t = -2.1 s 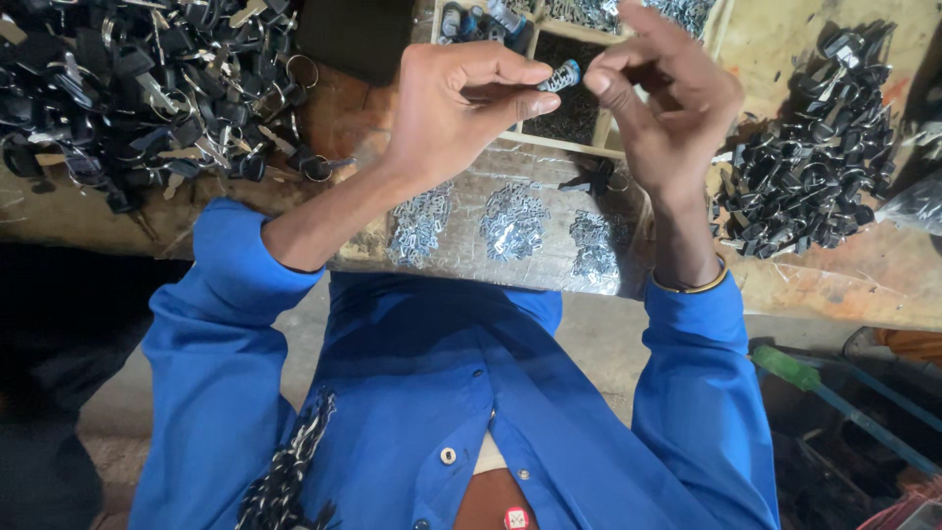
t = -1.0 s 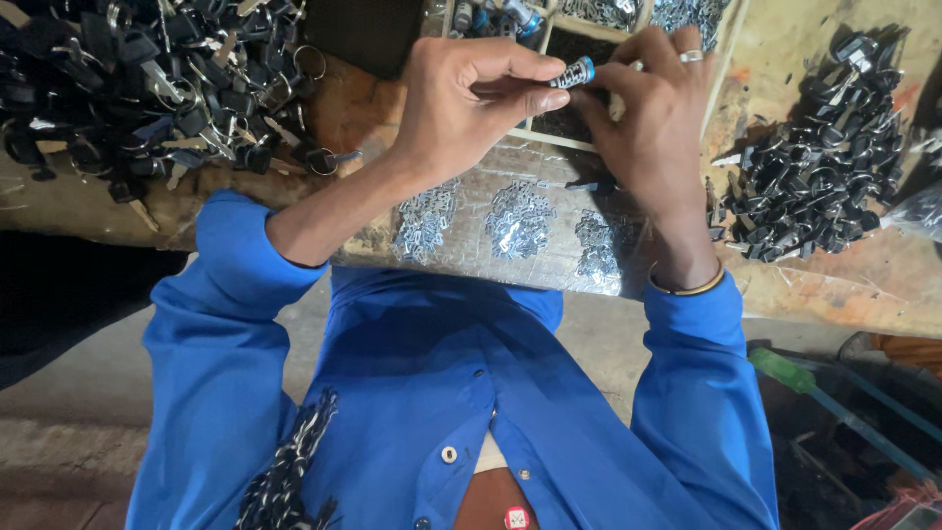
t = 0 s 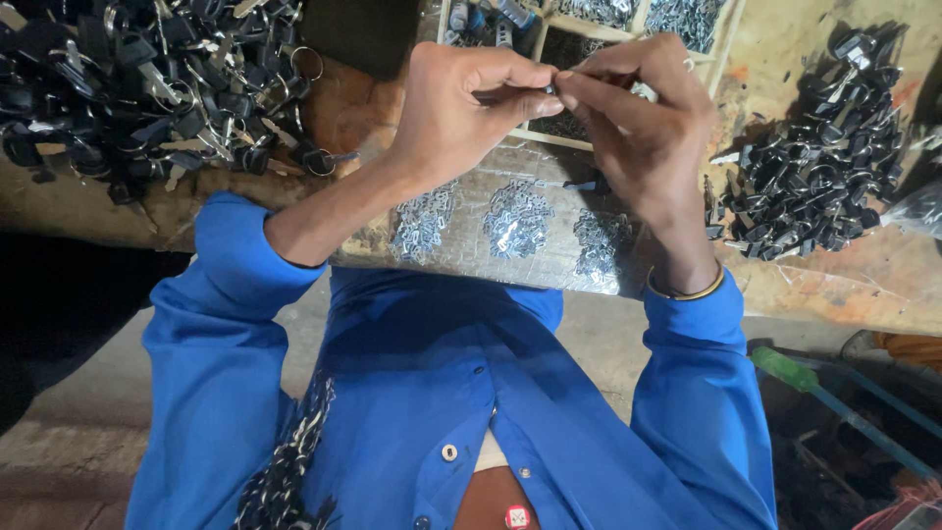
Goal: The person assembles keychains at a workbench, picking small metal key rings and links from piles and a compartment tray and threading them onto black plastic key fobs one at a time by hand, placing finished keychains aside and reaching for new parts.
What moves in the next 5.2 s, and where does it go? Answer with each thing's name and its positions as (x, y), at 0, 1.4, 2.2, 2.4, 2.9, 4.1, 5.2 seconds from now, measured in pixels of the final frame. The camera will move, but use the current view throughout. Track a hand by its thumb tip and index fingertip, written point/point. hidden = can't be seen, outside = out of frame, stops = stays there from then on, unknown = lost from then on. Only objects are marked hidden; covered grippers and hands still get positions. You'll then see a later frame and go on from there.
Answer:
metal lock cylinder with blue end: (553, 88) (572, 87) (569, 92) (566, 90) (566, 89) (562, 96) (477, 227)
left hand: (554, 100)/(553, 73) (550, 96)/(548, 83) (553, 102)/(551, 88) (553, 100)/(554, 85) (547, 97)/(544, 85) (546, 106)/(547, 91) (459, 235)/(451, 218)
right hand: (569, 93)/(572, 82) (588, 82)/(588, 70) (589, 86)/(587, 83) (585, 84)/(580, 72) (577, 88)/(562, 63) (586, 95)/(578, 85) (512, 305)/(535, 289)

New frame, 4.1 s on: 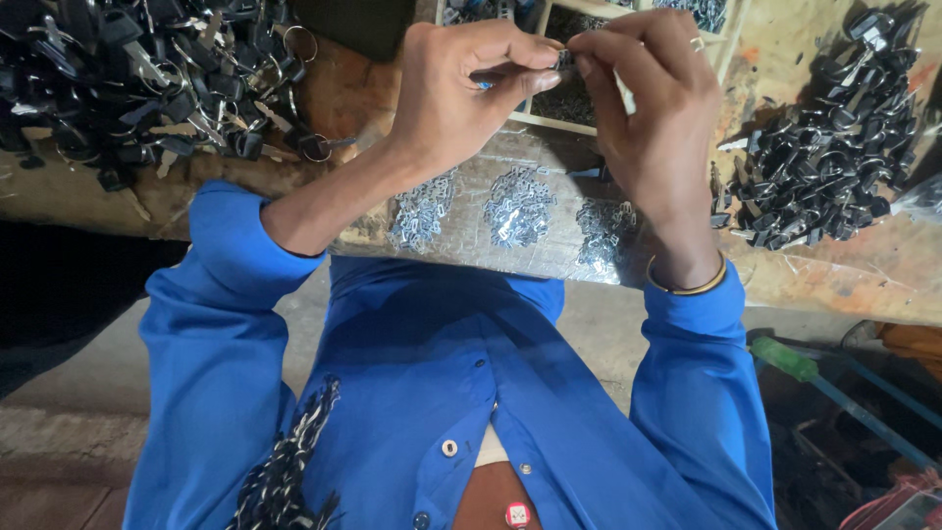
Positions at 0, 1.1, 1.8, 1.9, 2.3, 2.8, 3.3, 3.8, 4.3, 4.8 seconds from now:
metal lock cylinder with blue end: (564, 60) (475, 200) (473, 276) (475, 274) (475, 272) (473, 271) (474, 273) (496, 288) (478, 266) (483, 266)
left hand: (547, 72)/(548, 56) (457, 208)/(448, 190) (463, 292)/(461, 272) (466, 290)/(463, 270) (465, 289)/(463, 269) (458, 288)/(458, 271) (462, 288)/(464, 269) (480, 303)/(487, 288) (468, 282)/(466, 263) (470, 281)/(469, 260)
right hand: (590, 58)/(582, 46) (509, 285)/(533, 267) (518, 287)/(529, 279) (514, 289)/(521, 283) (489, 283)/(509, 278) (500, 284)/(507, 280) (484, 282)/(499, 278) (558, 269)/(578, 246) (534, 285)/(540, 278) (497, 277)/(502, 268)

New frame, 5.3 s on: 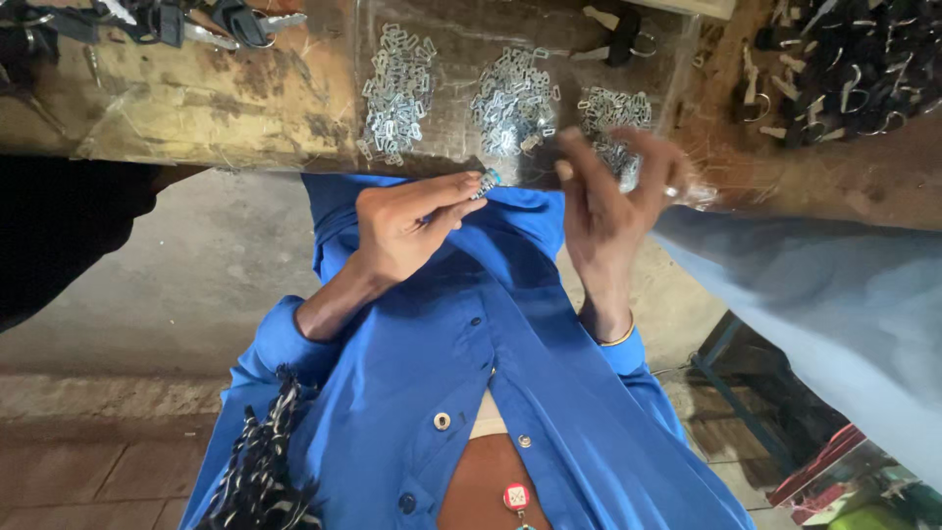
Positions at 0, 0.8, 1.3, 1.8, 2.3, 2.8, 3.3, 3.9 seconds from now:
metal lock cylinder with blue end: (484, 184) (473, 174) (473, 176) (471, 185) (451, 170) (447, 171) (337, 169) (414, 158)
left hand: (467, 201)/(471, 179) (461, 196)/(457, 174) (464, 199)/(460, 173) (457, 205)/(455, 184) (441, 188)/(437, 168) (424, 194)/(427, 179) (336, 190)/(318, 173) (408, 183)/(400, 158)
right hand: (544, 172)/(557, 144) (526, 215)/(533, 209) (484, 188)/(502, 173) (515, 199)/(533, 174) (476, 187)/(477, 185) (453, 199)/(461, 186) (405, 183)/(410, 161) (476, 167)/(480, 160)

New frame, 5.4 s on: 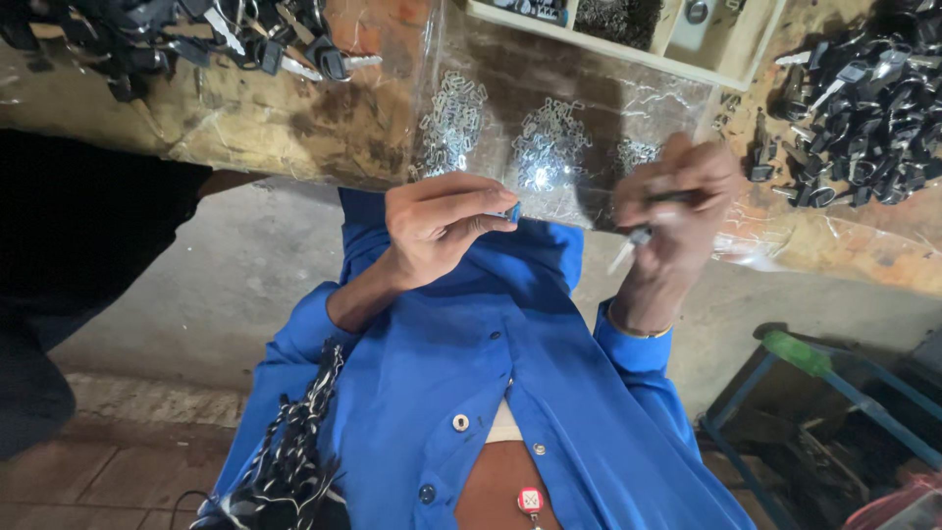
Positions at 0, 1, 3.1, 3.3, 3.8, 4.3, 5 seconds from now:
pair of black-headed keys on a ring: (652, 221) (563, 214) (666, 105) stops
left hand: (503, 211)/(506, 192) (509, 207)/(513, 189) outside outside outside outside outside
right hand: (659, 202)/(677, 184) (579, 215)/(584, 194) (677, 110)/(695, 88) (684, 44)/(699, 31) outside outside outside

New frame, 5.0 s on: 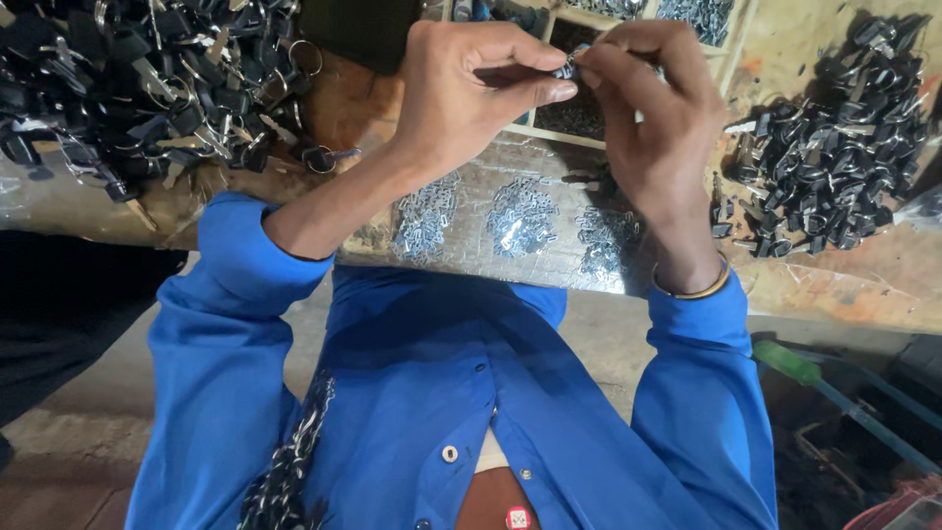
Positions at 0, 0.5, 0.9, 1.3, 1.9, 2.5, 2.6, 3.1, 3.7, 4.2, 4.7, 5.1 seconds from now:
right hand: (598, 68)/(599, 57) (587, 72)/(592, 62) (580, 78)/(589, 61) (579, 73)/(583, 68) (590, 82)/(583, 69) (604, 67)/(598, 39) (586, 74)/(583, 46) (614, 64)/(618, 54) (611, 63)/(616, 53) (583, 67)/(586, 60) (580, 84)/(576, 66) (606, 67)/(604, 50)

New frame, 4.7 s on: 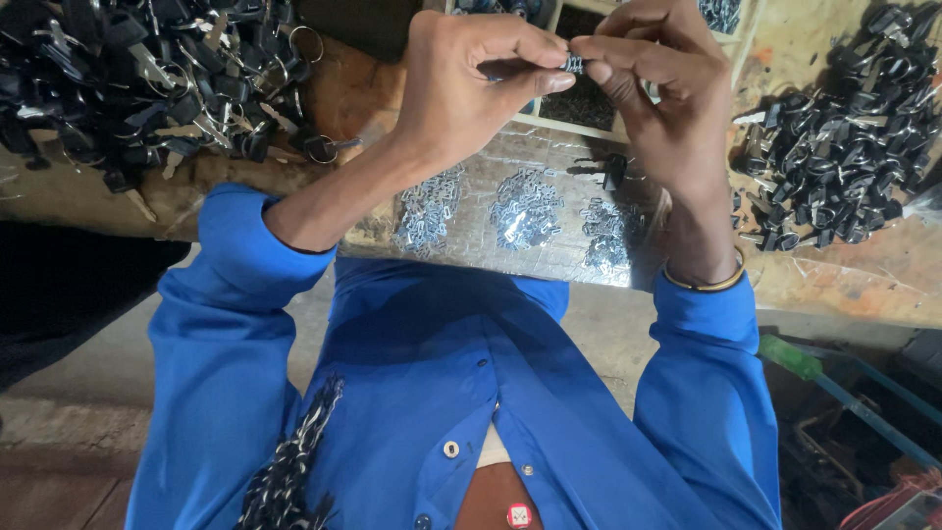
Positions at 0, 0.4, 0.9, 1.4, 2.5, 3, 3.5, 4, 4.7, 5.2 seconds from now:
metal lock cylinder with blue end: (574, 63) (584, 62) (585, 61) (584, 66) hidden (485, 279) (487, 285) (459, 286) (465, 286) (472, 286)
right hand: (588, 67)/(585, 47) (615, 48)/(614, 31) (624, 45)/(637, 45) (612, 55)/(610, 47) (610, 219)/(620, 199) (546, 311)/(582, 279) (522, 308)/(527, 304) (466, 303)/(465, 289) (512, 289)/(512, 284) (481, 303)/(492, 297)

